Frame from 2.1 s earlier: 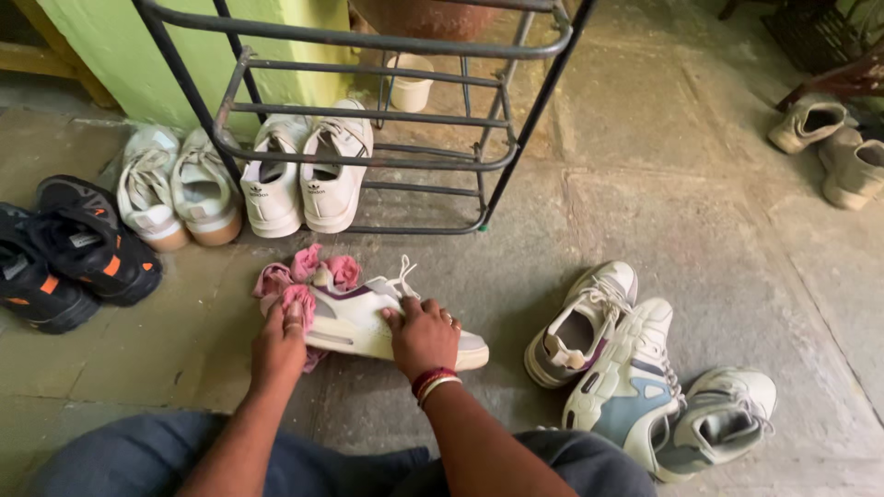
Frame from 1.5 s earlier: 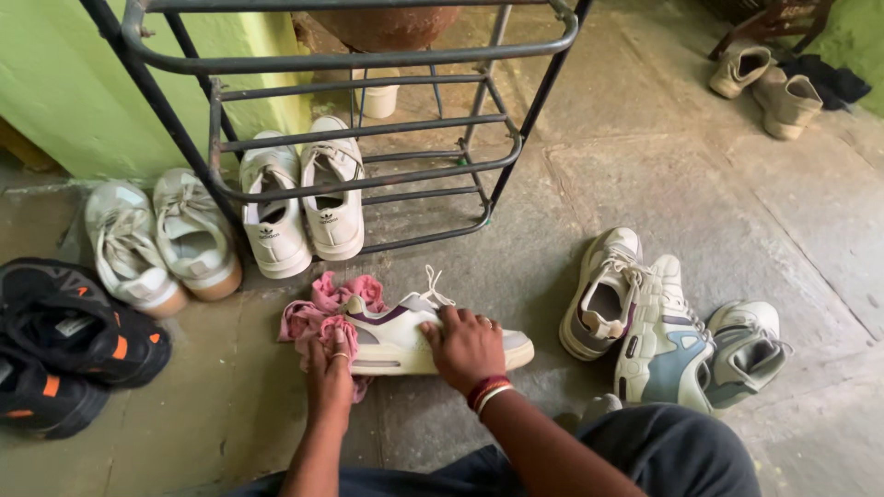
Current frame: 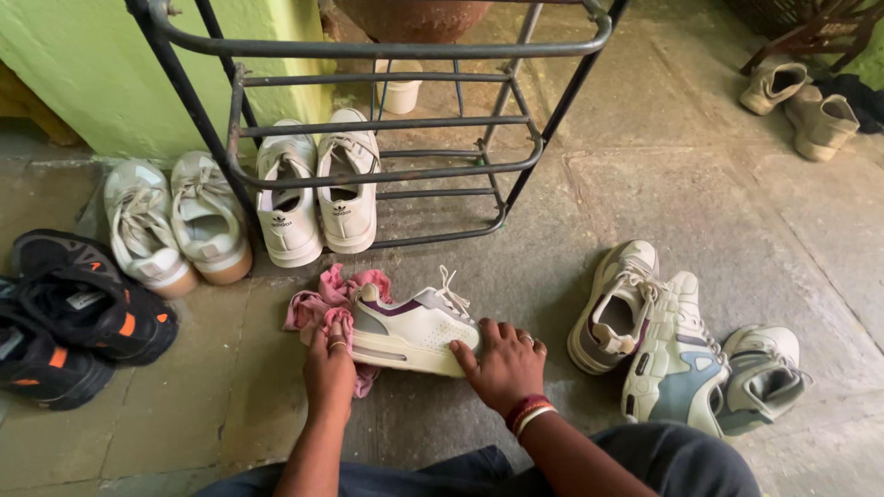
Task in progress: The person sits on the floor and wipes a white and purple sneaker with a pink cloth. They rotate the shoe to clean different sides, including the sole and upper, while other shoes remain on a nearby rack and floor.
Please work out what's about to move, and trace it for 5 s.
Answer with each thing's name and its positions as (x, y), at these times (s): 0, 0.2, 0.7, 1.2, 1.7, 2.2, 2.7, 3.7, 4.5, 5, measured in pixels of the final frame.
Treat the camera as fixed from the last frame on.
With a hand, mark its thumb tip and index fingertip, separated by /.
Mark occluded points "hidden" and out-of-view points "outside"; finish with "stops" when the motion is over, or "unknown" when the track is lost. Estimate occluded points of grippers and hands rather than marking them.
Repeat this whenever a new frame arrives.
white and purple sneaker: (421, 333) (422, 328) (425, 328) (423, 333) (420, 331) (424, 331) (423, 325) (417, 326) (423, 325) (443, 307)
pink cloth: (331, 312) (333, 311) (337, 305) (336, 310) (334, 310) (337, 311) (334, 305) (336, 318) (338, 317) (351, 337)
left hand: (337, 325)/(336, 320) (335, 315)/(340, 314) (364, 321)/(345, 294) (333, 318)/(335, 316) (351, 324)/(344, 317) (341, 329)/(337, 329) (353, 327)/(341, 325) (394, 354)/(388, 332) (334, 319)/(325, 316) (364, 374)/(359, 374)
right hand: (455, 345)/(485, 329) (457, 337)/(486, 329) (458, 335)/(485, 328) (455, 341)/(484, 335) (450, 341)/(480, 339) (455, 338)/(484, 332) (451, 336)/(480, 338) (451, 338)/(478, 336) (451, 336)/(481, 341) (485, 307)/(501, 317)

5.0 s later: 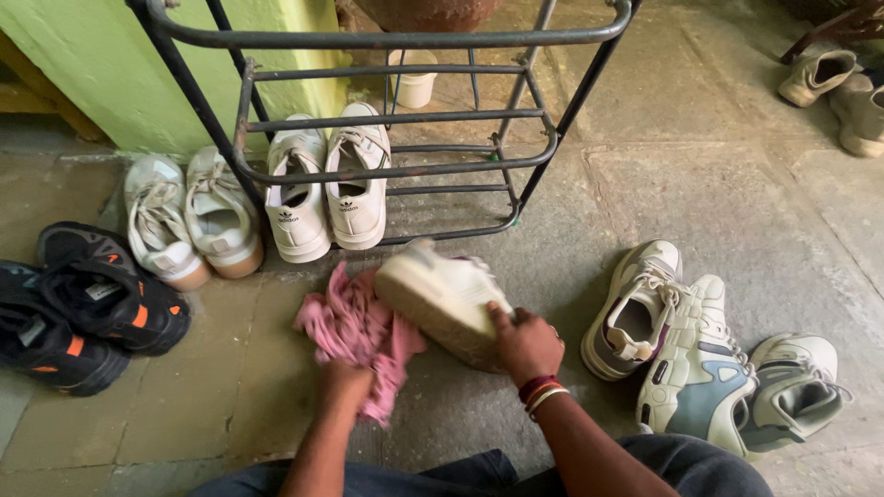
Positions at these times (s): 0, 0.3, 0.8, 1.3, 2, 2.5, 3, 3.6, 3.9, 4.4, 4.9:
white and purple sneaker: (449, 304) (482, 278) (414, 305) (407, 334) (429, 342) (426, 330) (422, 312) (412, 317) (409, 316) (424, 315) (423, 321)
pink cloth: (356, 331) (427, 373) (458, 386) (462, 399) (535, 349) (534, 338) (538, 342) (542, 340) (536, 339) (530, 348) (522, 357)
left hand: (369, 368)/(365, 368) (468, 372)/(476, 377) (385, 341)/(365, 326) (404, 328)/(368, 325) (381, 342)/(379, 328) (432, 356)/(360, 336) (455, 397)/(394, 325) (363, 347)/(343, 307) (359, 332)/(336, 330) (387, 346)/(345, 331) (377, 364)/(347, 335)
right hand: (492, 305)/(509, 316) (526, 286)/(541, 301) (428, 320)/(447, 317) (518, 337)/(528, 304) (542, 293)/(534, 270) (460, 357)/(452, 336) (465, 334)/(469, 315) (464, 314)/(464, 292) (458, 319)/(455, 299) (426, 345)/(427, 322) (417, 333)/(426, 329)

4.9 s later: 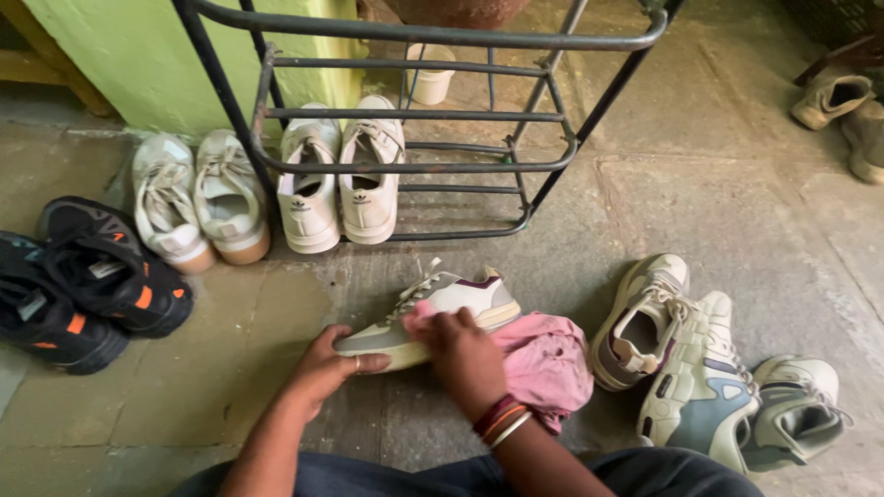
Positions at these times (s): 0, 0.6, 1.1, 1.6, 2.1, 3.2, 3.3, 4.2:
white and purple sneaker: (430, 320) (443, 324) (456, 315) (454, 309) (422, 320) (441, 310) stops
pink cloth: (532, 363) (550, 365) (544, 367) (537, 366) (547, 376) (534, 378) stops
left hand: (382, 361)/(352, 330) (411, 367)/(362, 314) (421, 361)/(374, 301) (416, 354)/(374, 308) (381, 352)/(331, 322) (406, 346)/(348, 304) (404, 345)/(346, 306) (389, 340)/(360, 318)
right hand: (426, 333)/(434, 329) (458, 333)/(468, 325) (445, 335)/(452, 329) (431, 336)/(436, 327) (460, 323)/(473, 320) (421, 337)/(432, 328) (426, 331)/(441, 326) (427, 342)/(430, 303)

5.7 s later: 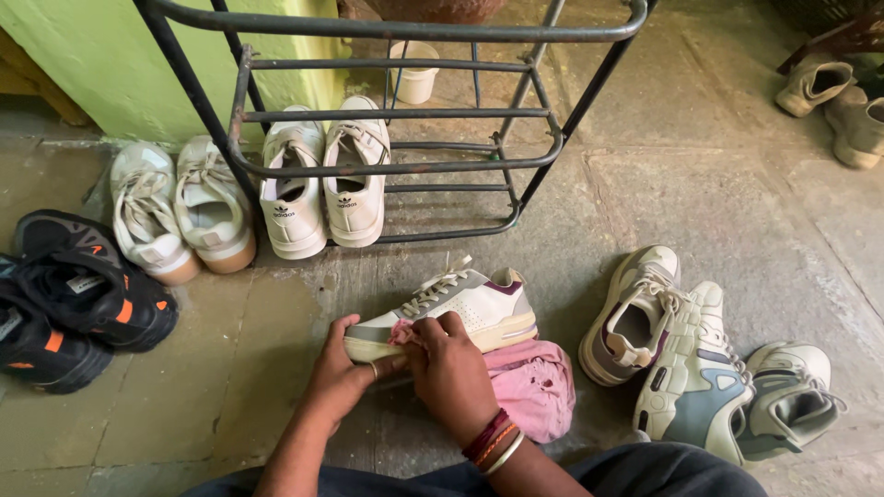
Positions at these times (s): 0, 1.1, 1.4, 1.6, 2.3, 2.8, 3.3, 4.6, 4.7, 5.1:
left hand: (398, 361)/(357, 319) (391, 354)/(357, 323) (391, 351)/(356, 326) (389, 352)/(352, 324) (389, 354)/(349, 318) (387, 351)/(349, 318) (392, 359)/(351, 315) (384, 347)/(347, 323) stops
right hand: (411, 349)/(411, 332) (416, 351)/(411, 332) (434, 334)/(435, 323) (470, 315)/(478, 309) (429, 335)/(431, 329) (486, 308)/(497, 303) (423, 334)/(425, 327) (424, 338)/(421, 313) (416, 343)/(414, 317) (471, 314)/(476, 306)

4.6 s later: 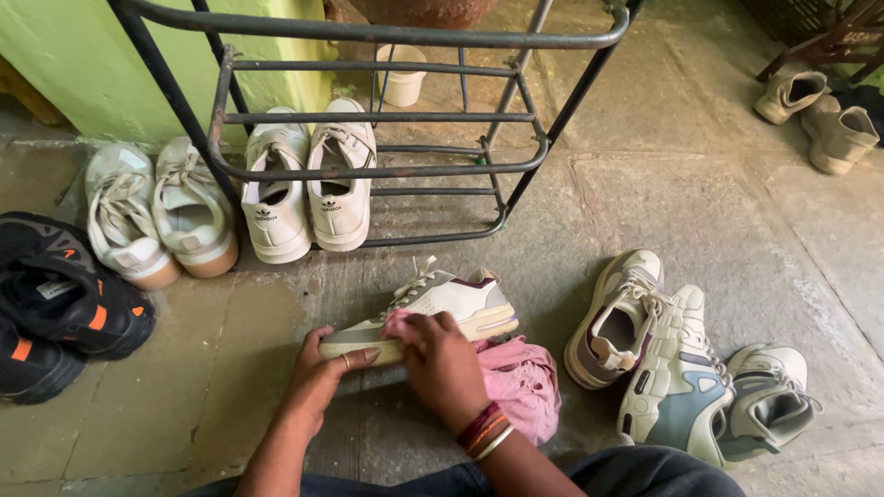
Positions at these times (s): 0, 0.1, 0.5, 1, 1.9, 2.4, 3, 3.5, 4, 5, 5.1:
pink cloth: (514, 381) (513, 380) (509, 389) (490, 386) (499, 392) (488, 389) (514, 384) (512, 383) (515, 387) (497, 389) (496, 390)
left hand: (370, 352)/(333, 328) (369, 352)/(332, 327) (369, 353)/(331, 327) (370, 352)/(333, 327) (368, 346)/(332, 328) (369, 348)/(335, 328) (374, 354)/(335, 323) (383, 353)/(342, 318) (393, 366)/(341, 313) (377, 345)/(335, 323) (372, 342)/(334, 328)
right hand: (411, 343)/(408, 318) (402, 349)/(401, 322) (459, 318)/(463, 311) (486, 308)/(501, 308) (450, 317)/(468, 320) (480, 305)/(493, 312) (411, 334)/(427, 339) (430, 335)/(424, 321) (416, 342)/(410, 330) (454, 316)/(457, 313) (453, 317)/(457, 310)

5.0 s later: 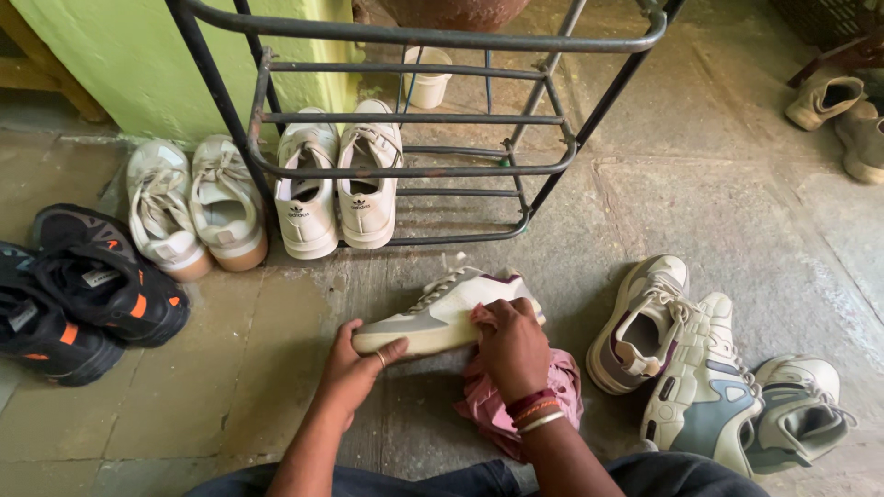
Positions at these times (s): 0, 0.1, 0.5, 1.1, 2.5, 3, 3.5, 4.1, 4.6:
white and purple sneaker: (449, 315) (447, 316) (426, 322) (431, 323) (433, 324) (430, 324) (428, 296) (417, 304) (435, 288)
pink cloth: (522, 391) (521, 391) (539, 388) (517, 398) (512, 390) (510, 389) (523, 377) (478, 393) (483, 396)
left hand: (404, 343)/(362, 320) (399, 340)/(360, 325) (363, 338)/(329, 324) (412, 344)/(379, 314) (400, 352)/(373, 314) (379, 355)/(366, 319) (377, 332)/(366, 295) (467, 347)/(399, 271) (378, 317)/(370, 266)
right hand: (480, 317)/(483, 314) (479, 318)/(483, 311) (450, 342)/(446, 328) (494, 328)/(502, 317) (517, 313)/(528, 317) (520, 302)/(513, 300) (516, 296)/(511, 295) (463, 316)/(456, 316) (443, 325)/(442, 318)

